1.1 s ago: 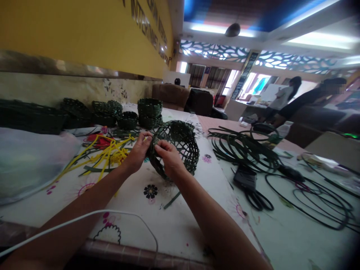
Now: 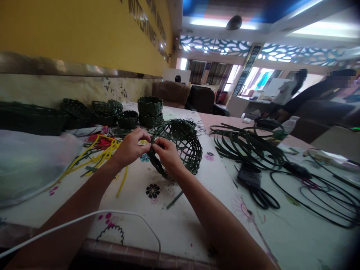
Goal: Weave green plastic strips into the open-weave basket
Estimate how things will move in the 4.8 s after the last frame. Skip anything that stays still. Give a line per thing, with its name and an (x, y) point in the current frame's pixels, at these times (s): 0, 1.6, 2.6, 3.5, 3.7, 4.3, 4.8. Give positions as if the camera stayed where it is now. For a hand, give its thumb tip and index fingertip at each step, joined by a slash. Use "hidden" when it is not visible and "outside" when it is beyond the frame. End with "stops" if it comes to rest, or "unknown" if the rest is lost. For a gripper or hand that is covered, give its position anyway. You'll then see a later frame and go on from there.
green open-weave basket: (177, 148) (183, 160) (183, 159) (185, 159) (182, 159) (173, 166) (169, 169)
left hand: (149, 145)/(150, 143) (157, 159)/(154, 159) (158, 160)/(153, 158) (161, 159)/(155, 156) (159, 157)/(154, 156) (150, 152)/(147, 150) (148, 153)/(147, 150)

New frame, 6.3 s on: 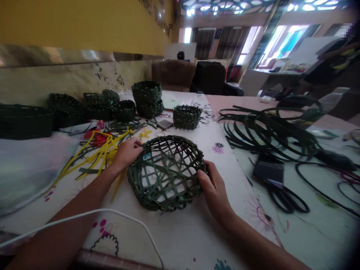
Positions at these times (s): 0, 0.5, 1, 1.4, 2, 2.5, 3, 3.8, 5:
green open-weave basket: (166, 173) (172, 177) (172, 174) (175, 169) (178, 170) (185, 172) (187, 177) (189, 182) (188, 182)
left hand: (142, 149)/(143, 146) (147, 152)/(149, 148) (150, 151)/(151, 148) (149, 151)/(149, 146) (149, 151)/(148, 148) (151, 156)/(151, 154) (154, 158)/(154, 157) (157, 161)/(157, 160) (162, 154)/(170, 145)
right hand: (199, 169)/(197, 164) (211, 183)/(206, 158) (208, 171)/(205, 157) (213, 163)/(207, 154) (214, 161)/(204, 157) (217, 156)/(214, 155) (155, 165)/(154, 170) (153, 162)/(161, 165) (155, 165)/(164, 171)

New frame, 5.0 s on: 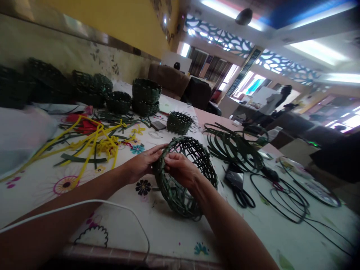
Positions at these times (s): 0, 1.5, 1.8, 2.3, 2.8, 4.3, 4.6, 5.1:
green open-weave basket: (186, 176) (187, 179) (187, 179) (188, 179) (187, 179) (187, 179) (186, 178) (171, 170)
left hand: (166, 151)/(169, 144) (167, 155)/(169, 148) (166, 154)/(169, 148) (166, 154)/(169, 148) (166, 152)/(168, 148) (166, 150)/(172, 148) (168, 163)/(171, 148) (150, 148)/(159, 139)
right hand: (164, 159)/(167, 165) (162, 164)/(170, 171) (160, 160)/(166, 169) (156, 167)/(166, 173) (162, 161)/(168, 167) (163, 156)/(166, 165) (167, 156)/(168, 168) (196, 146)/(192, 139)

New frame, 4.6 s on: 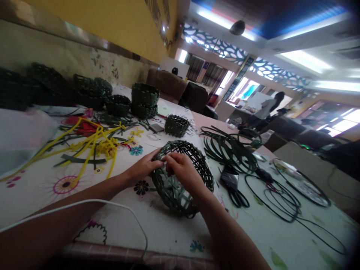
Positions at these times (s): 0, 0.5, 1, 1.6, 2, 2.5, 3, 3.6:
green open-weave basket: (182, 178) (168, 170) (174, 173) (181, 173) stops
left hand: (165, 163)/(168, 149) (148, 149)/(157, 141) (151, 145)/(149, 141) (153, 149)/(148, 149) (152, 149)/(147, 149) (153, 149)/(149, 146) (155, 147)/(151, 147) (152, 155)/(152, 147)
right hand: (165, 157)/(165, 168) (192, 147)/(189, 141) (199, 143)/(195, 135) (204, 143)/(198, 132) stops

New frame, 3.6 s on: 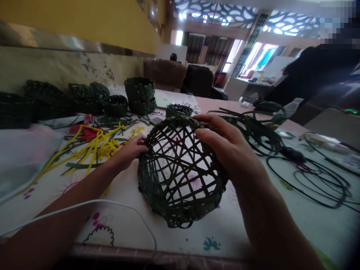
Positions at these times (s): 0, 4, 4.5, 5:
green open-weave basket: (180, 170) (167, 150) (169, 148) (171, 144)

